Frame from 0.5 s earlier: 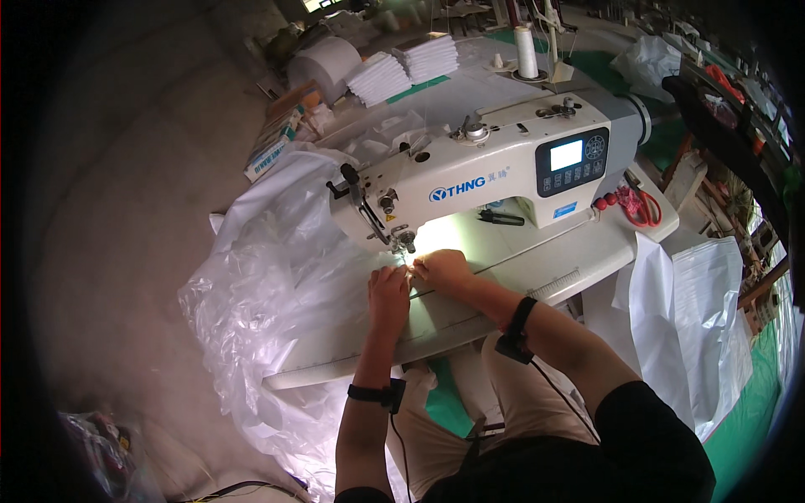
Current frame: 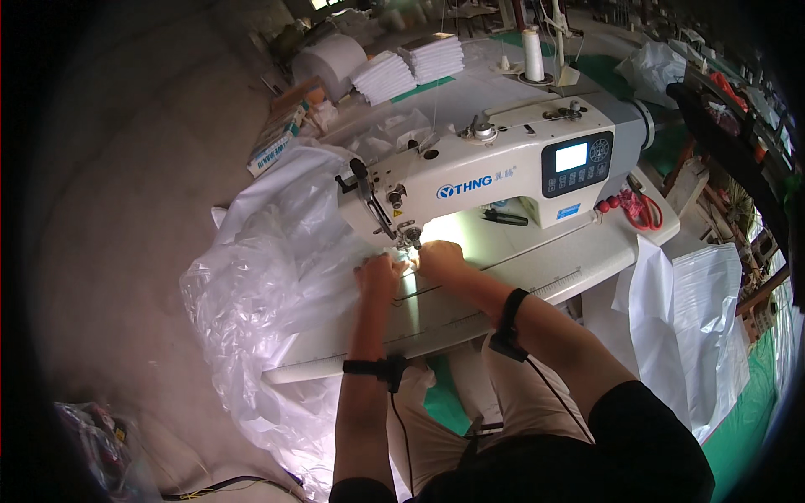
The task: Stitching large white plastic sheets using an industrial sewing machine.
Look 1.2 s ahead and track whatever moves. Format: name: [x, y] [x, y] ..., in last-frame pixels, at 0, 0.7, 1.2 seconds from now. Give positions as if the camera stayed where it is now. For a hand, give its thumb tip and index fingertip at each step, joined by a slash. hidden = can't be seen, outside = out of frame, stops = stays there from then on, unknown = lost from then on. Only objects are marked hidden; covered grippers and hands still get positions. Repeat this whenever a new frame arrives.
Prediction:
right hand: [420, 265]/[426, 261] [432, 275]/[426, 269] [429, 274]/[429, 270]

